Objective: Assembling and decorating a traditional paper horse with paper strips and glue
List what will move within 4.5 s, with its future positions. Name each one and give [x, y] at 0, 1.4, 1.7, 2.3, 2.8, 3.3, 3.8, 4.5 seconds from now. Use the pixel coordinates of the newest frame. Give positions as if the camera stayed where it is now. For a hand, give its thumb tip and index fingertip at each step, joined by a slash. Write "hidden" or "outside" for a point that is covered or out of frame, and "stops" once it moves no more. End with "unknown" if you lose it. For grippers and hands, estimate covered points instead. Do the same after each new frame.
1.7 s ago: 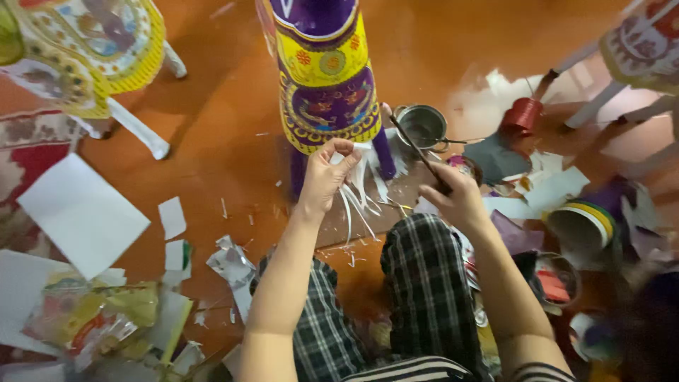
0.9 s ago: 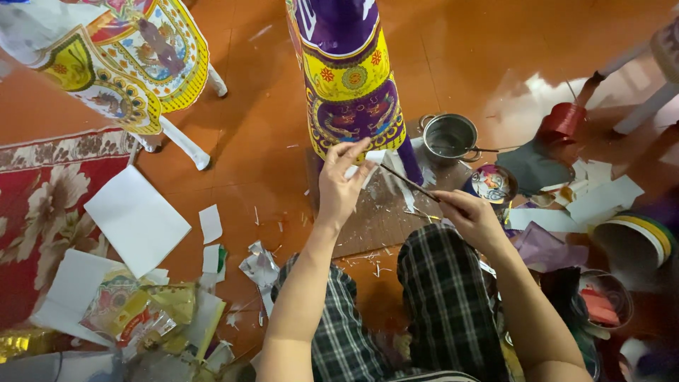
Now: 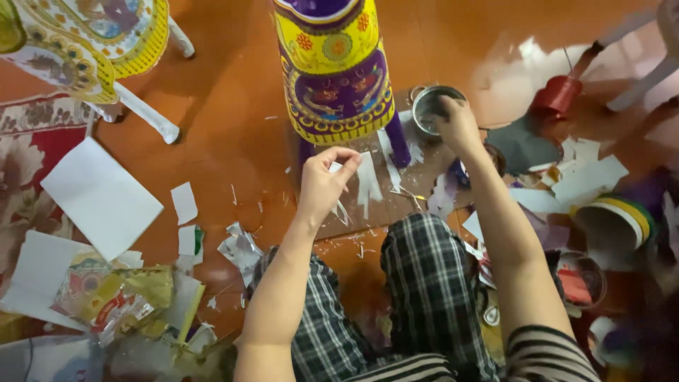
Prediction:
white fringed paper strip: [337, 191] [345, 187] [354, 195] [344, 196] [356, 179] [352, 175] [359, 182] [358, 208]
white fringed paper strip: [367, 180] [383, 182] [382, 187] [360, 200] [368, 212] [382, 192] [369, 184] [368, 212]
left hand: [359, 158]/[359, 156] [345, 160]/[345, 153] [353, 158]/[353, 154] [336, 151]/[334, 145] [352, 162]/[348, 151] [343, 148]/[351, 146] [373, 165]/[362, 143] [385, 185]/[384, 164]
right hand: [437, 117]/[440, 97] [376, 156]/[379, 147] [373, 165]/[377, 160] [363, 211]/[365, 207] [359, 183]/[362, 180] [364, 178]/[367, 173] [368, 155]/[372, 152] [366, 169]/[369, 165]

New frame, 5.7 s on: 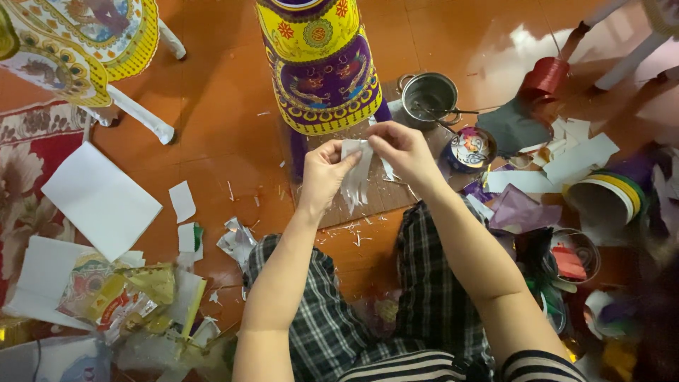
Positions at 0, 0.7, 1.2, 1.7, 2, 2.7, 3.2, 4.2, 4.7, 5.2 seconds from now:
wooden glue stick: [441, 122] [441, 122] [436, 116] [416, 117] [424, 96] [387, 166] [390, 162] [370, 168] [433, 93] [442, 115]
white fringed paper strip: [352, 170] [355, 172] [345, 170] [342, 153] [334, 147] [339, 174] [339, 174] [337, 173] [342, 168] [341, 158]
white fringed paper strip: [363, 172] [367, 174] [353, 193] [349, 181] [346, 158] [355, 169] [356, 167] [351, 166] [356, 170] [362, 169]
left hand: [366, 152]/[360, 144] [364, 157]/[358, 147] [357, 168]/[354, 150] [347, 145]/[347, 139] [341, 132]/[340, 121] [346, 154]/[340, 135] [347, 154]/[342, 133] [342, 160]/[342, 135] [352, 161]/[352, 139] [352, 156]/[346, 130]
right hand: [368, 140]/[364, 134] [389, 122]/[378, 106] [441, 123]/[439, 123] [420, 133]/[421, 122] [432, 126]/[428, 116] [426, 192]/[411, 179] [431, 191]/[416, 175] [419, 194]/[402, 183] [456, 122]/[452, 114] [410, 102]/[408, 92]

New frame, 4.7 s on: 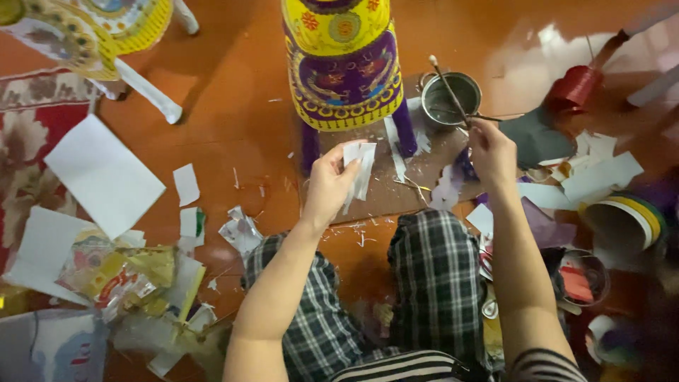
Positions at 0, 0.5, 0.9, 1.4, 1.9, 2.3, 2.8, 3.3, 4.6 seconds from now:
wooden glue stick: [452, 95] [457, 117] [459, 128] stops
white fringed paper strip: [352, 170] [351, 159] [356, 164] [346, 168] [356, 151] [325, 143] [310, 145] [314, 144] [268, 28]
white fringed paper strip: [365, 170] [372, 169] [380, 161] [380, 185] [380, 185] [377, 153] [374, 164] [386, 156] [441, 45]
left hand: [363, 163]/[366, 141] [363, 159]/[360, 131] [374, 157]/[369, 128] [351, 137]/[346, 115] [361, 149]/[353, 123] [328, 137]/[328, 131] [308, 139]/[307, 135] [303, 121]/[302, 115] outside
right hand: [473, 130]/[469, 121] [427, 104]/[426, 92] [387, 151]/[389, 145] [389, 137]/[388, 128] [362, 152]/[367, 147] [362, 176]/[362, 174] [354, 186]/[356, 185] [392, 142]/[393, 131] outside

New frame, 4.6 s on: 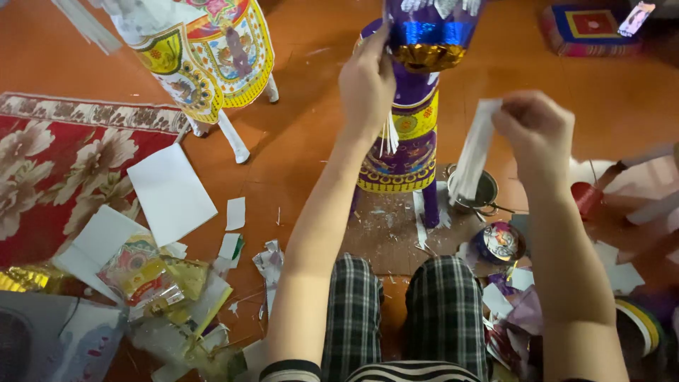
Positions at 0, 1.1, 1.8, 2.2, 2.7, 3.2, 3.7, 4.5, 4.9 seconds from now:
white fringed paper strip: [388, 127] [387, 113] [385, 111] [384, 108] [387, 105] [381, 122] stops
white fringed paper strip: [474, 151] [455, 97] [451, 99] [448, 105] [446, 107] [437, 114] stops
left hand: [382, 56]/[389, 20] [373, 44]/[386, 27] [376, 64]/[374, 28] [379, 60]/[375, 23] [380, 53]/[380, 23] [367, 57]/[366, 28] [394, 45]/outside [422, 31]/outside [423, 33]/outside
right hand: [497, 115]/[501, 107] [473, 38]/[462, 27] [470, 48]/[464, 26] [472, 47]/[463, 23] [483, 49]/[469, 34] [480, 65]/[473, 44] [468, 95]/[459, 79] outside outside

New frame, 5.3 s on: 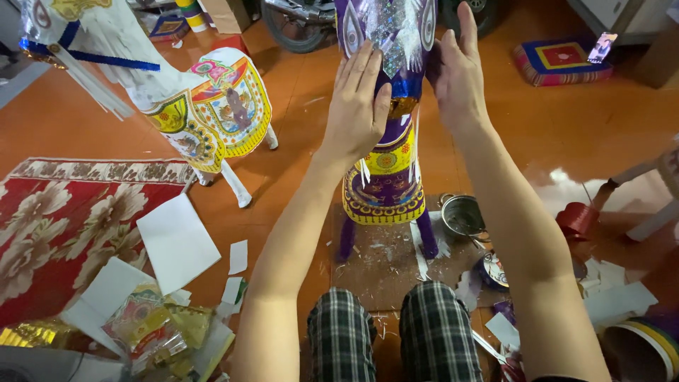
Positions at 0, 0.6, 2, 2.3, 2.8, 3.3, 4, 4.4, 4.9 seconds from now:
left hand: [388, 87]/[381, 51] [372, 90]/[372, 54] [331, 196]/[331, 193] [376, 273]/[382, 263] [360, 290]/[363, 276] [341, 308]/[349, 293] [333, 308]/[339, 293] stops
right hand: [448, 31]/[460, 3] [448, 48]/[457, 19] [468, 274]/[468, 264] outside/[471, 378] outside outside outside outside outside

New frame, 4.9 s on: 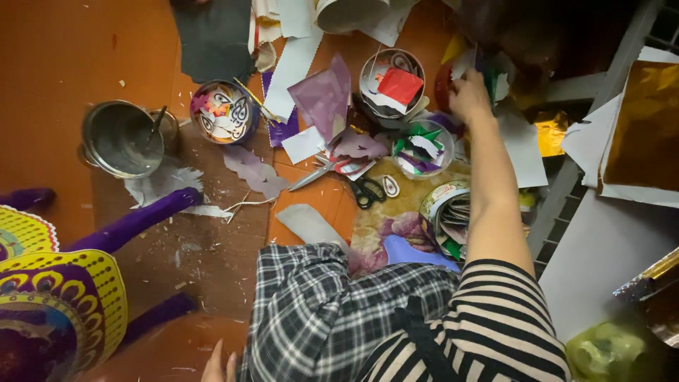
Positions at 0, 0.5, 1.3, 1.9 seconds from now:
right hand: [450, 90]/[452, 88] [465, 98]/[457, 88] [454, 92]/[453, 81] [450, 90]/[450, 86]

